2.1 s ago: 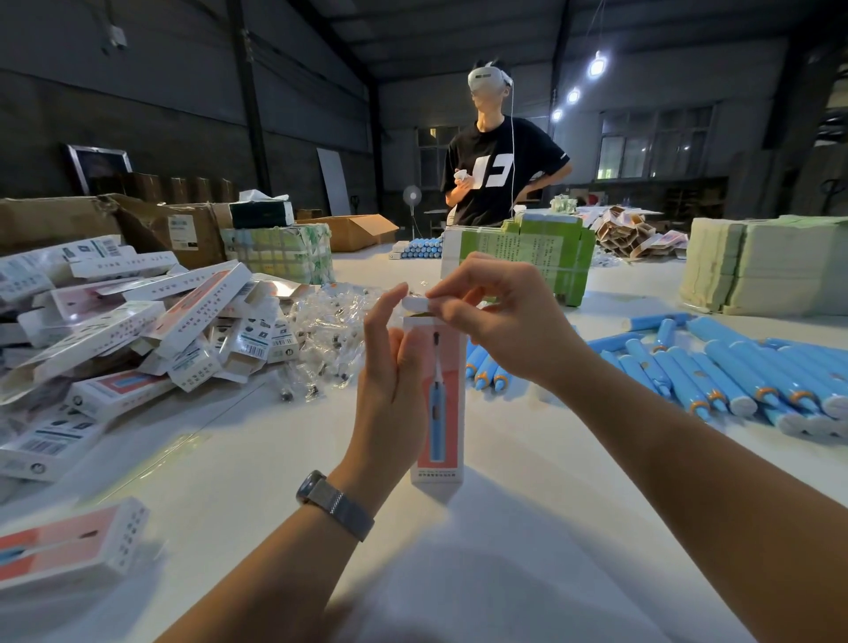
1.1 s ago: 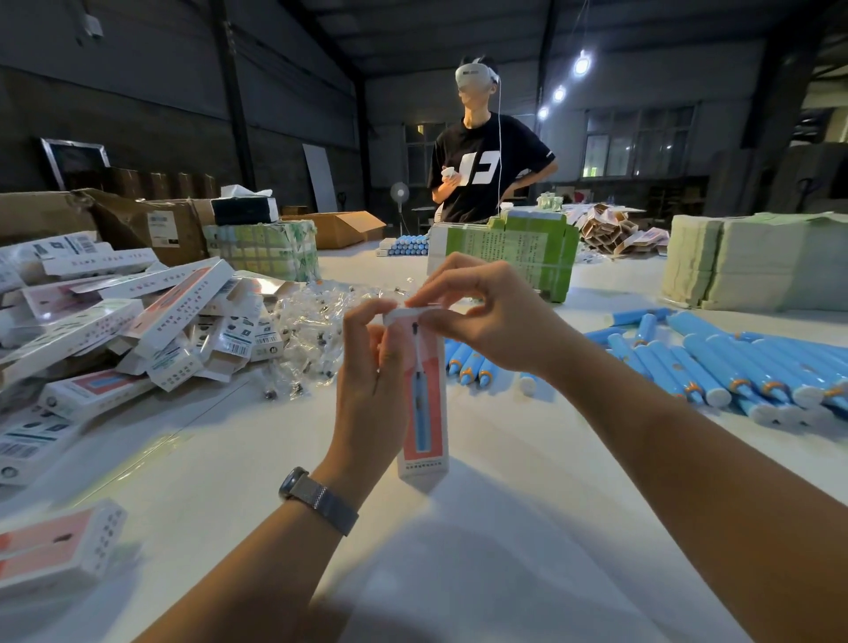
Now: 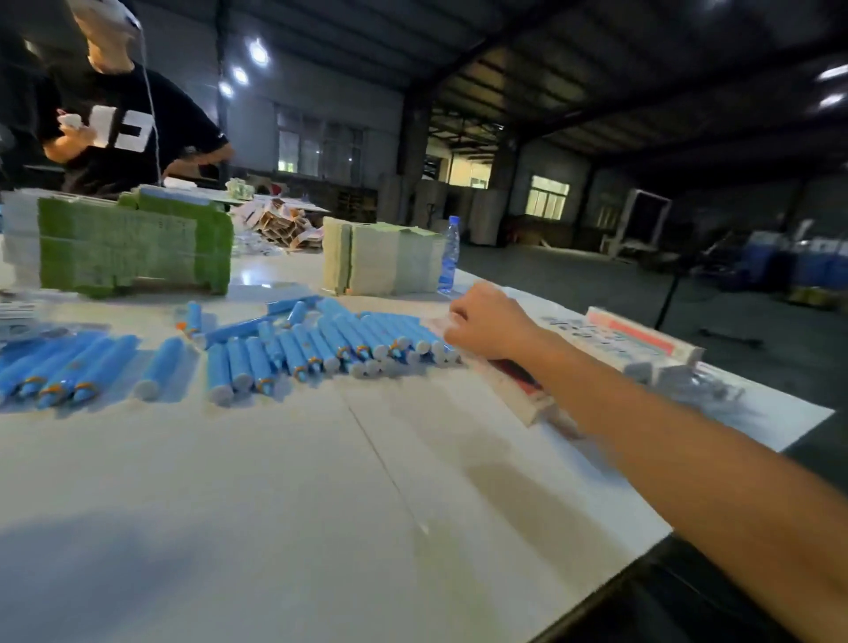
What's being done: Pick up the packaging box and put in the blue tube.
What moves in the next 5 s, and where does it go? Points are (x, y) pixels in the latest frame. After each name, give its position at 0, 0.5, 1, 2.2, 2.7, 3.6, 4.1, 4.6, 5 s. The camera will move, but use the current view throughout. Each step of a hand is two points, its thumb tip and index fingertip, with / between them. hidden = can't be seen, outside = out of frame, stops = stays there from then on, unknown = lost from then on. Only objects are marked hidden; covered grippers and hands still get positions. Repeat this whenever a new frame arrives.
blue tube toothbrush handle: (219, 374) (219, 374) (219, 374) (219, 374) (219, 374) (219, 374) (205, 370) (191, 365) (22, 150)

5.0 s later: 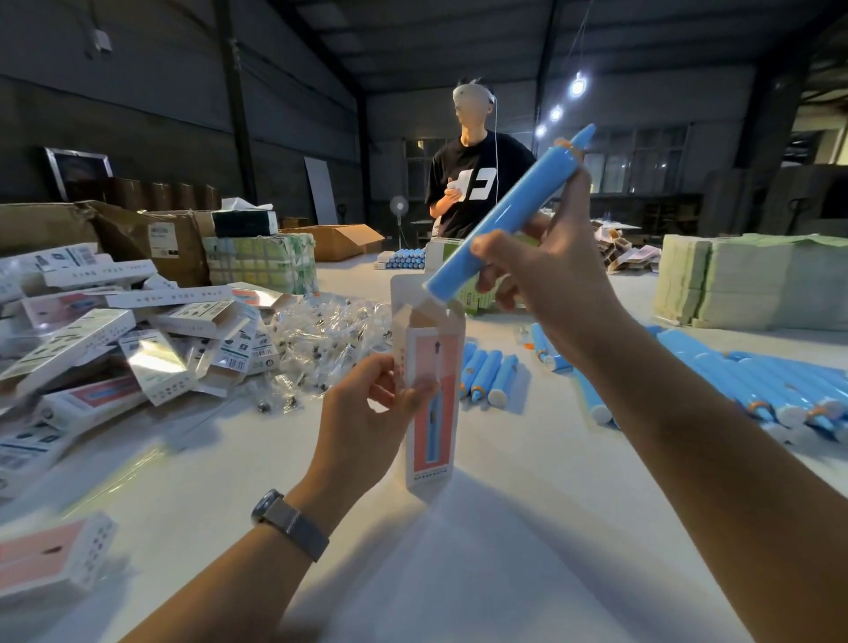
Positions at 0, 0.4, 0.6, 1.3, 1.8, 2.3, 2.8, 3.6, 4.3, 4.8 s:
pink and white toothbrush box: (432, 398) (438, 401) (438, 402) (346, 373) (349, 370) (403, 380) (419, 385) (410, 393) (408, 404) (409, 406)
blue tube toothbrush handle: (509, 215) (484, 236) (468, 254) hidden hidden hidden hidden hidden hidden hidden
brush head in clear wrapper: hidden hidden hidden hidden hidden (452, 243) (421, 276) hidden hidden hidden
left hand: (424, 382)/(418, 371) (439, 384)/(424, 377) (439, 381)/(424, 378) (340, 348)/(326, 354) (345, 348)/(331, 352) (396, 364)/(390, 366) (411, 378)/(402, 373) (404, 371)/(391, 342) (399, 365)/(385, 324) (401, 371)/(393, 323)
right hand: (479, 240)/(539, 156) (449, 289)/(522, 121) (444, 302)/(480, 158) (415, 370)/(401, 353) (401, 377)/(396, 378) (484, 207)/(482, 207) (435, 241)/(437, 245) (416, 330)/(396, 320) (415, 336)/(415, 290) (419, 343)/(414, 320)

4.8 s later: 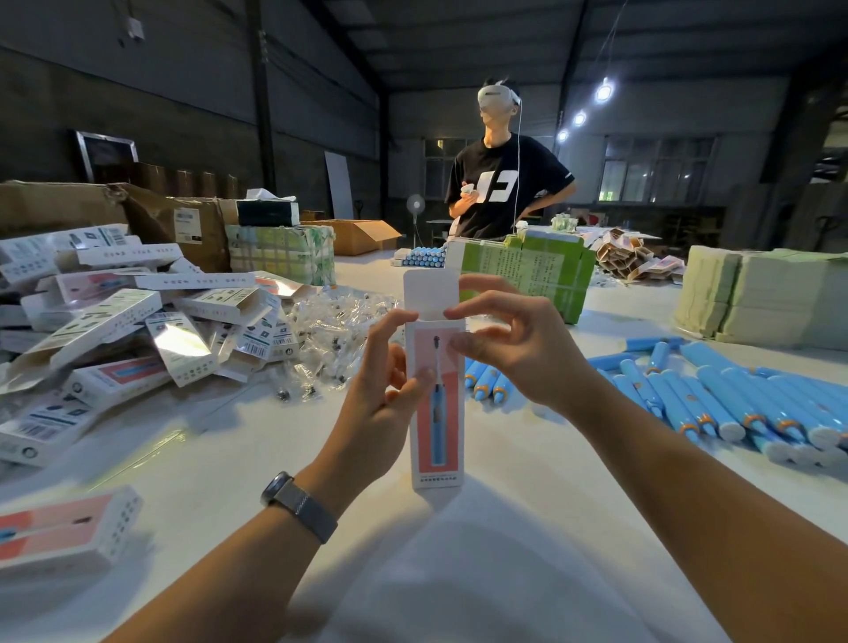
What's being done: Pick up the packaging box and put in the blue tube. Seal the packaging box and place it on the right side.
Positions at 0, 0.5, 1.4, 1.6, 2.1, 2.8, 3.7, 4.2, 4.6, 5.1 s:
pink and white toothbrush box: (436, 402) (438, 403) (438, 410) (440, 410) (439, 409) (437, 408) (451, 405) (532, 402) hidden hidden
left hand: (428, 366)/(423, 318) (431, 362)/(421, 308) (415, 343)/(426, 329) (419, 349)/(421, 319) (418, 350)/(427, 312) (415, 348)/(427, 327) (428, 358)/(432, 314) (468, 408)/(470, 328) unknown
right hand: (449, 339)/(446, 316) (451, 341)/(447, 317) (439, 332)/(433, 326) (440, 323)/(435, 318) (445, 318)/(443, 315) (448, 341)/(448, 315) (440, 332)/(446, 304) (477, 350)/(485, 300) unknown

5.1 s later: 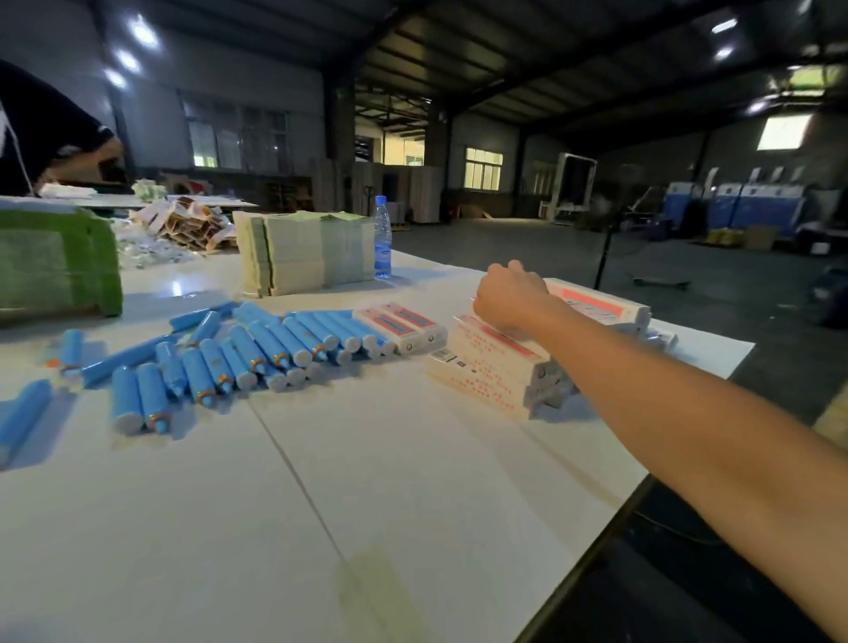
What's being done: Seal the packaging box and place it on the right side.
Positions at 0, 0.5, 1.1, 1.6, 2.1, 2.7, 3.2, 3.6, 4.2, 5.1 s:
blue tube toothbrush handle: (20, 422) (20, 422) (20, 422) (20, 422) (20, 422) (20, 422) (20, 422) (20, 422) outside outside

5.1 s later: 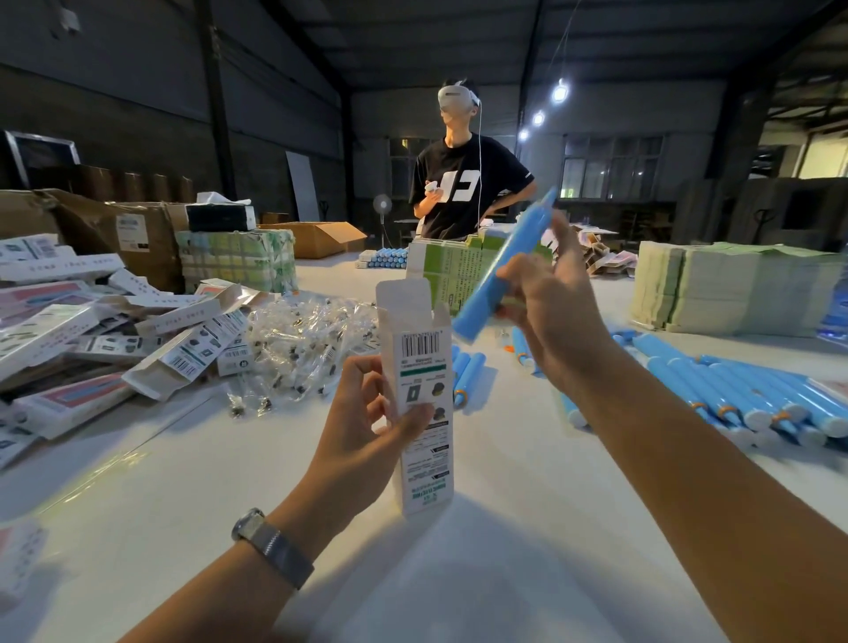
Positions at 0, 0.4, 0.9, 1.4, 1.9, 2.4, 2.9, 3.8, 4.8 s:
pink and white toothbrush box: (421, 414) (427, 415) (422, 416) (390, 399) (277, 348) (307, 350) (400, 374) (401, 382) (399, 420)
blue tube toothbrush handle: (505, 266) (492, 233) (438, 296) hidden hidden hidden hidden hidden hidden
brush head in clear wrapper: hidden hidden hidden hidden hidden (359, 331) (441, 260) hidden hidden
left hand: (432, 411)/(398, 380) (434, 415)/(408, 383) (426, 405)/(402, 379) (401, 391)/(375, 368) (295, 363)/(259, 346) (333, 360)/(293, 347) (405, 395)/(380, 366) (404, 396)/(382, 366) (403, 406)/(380, 329)
right hand: (500, 268)/(530, 212) (470, 254)/(550, 120) (430, 294)/(443, 223) (413, 317)/(404, 322) (341, 396)/(313, 382) (355, 306)/(348, 278) (456, 246)/(471, 199) (407, 333)/(402, 325) (416, 344)/(420, 302)

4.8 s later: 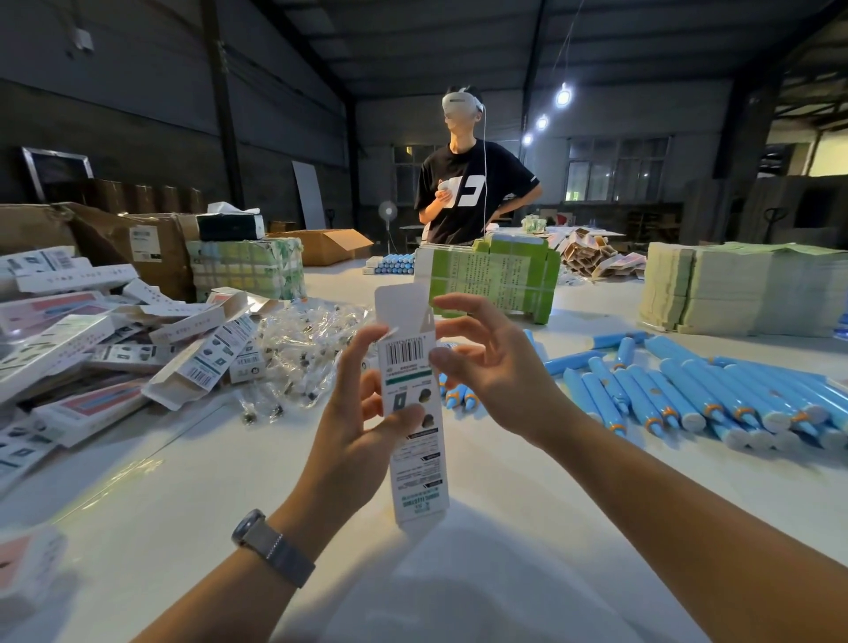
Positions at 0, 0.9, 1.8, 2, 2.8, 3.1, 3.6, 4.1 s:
left hand: (416, 410)/(392, 334) (389, 365)/(397, 336) (399, 373)/(395, 345) (401, 372)/(400, 349) (389, 361)/(391, 331) (393, 365)/(399, 332) (382, 359)/(393, 348) (386, 364)/(397, 342)
right hand: (428, 349)/(431, 307) (430, 356)/(430, 320) (422, 334)/(429, 347) (418, 351)/(426, 341) (417, 331)/(415, 334) (418, 331)/(426, 341) (422, 362)/(422, 334) (427, 355)/(421, 337)

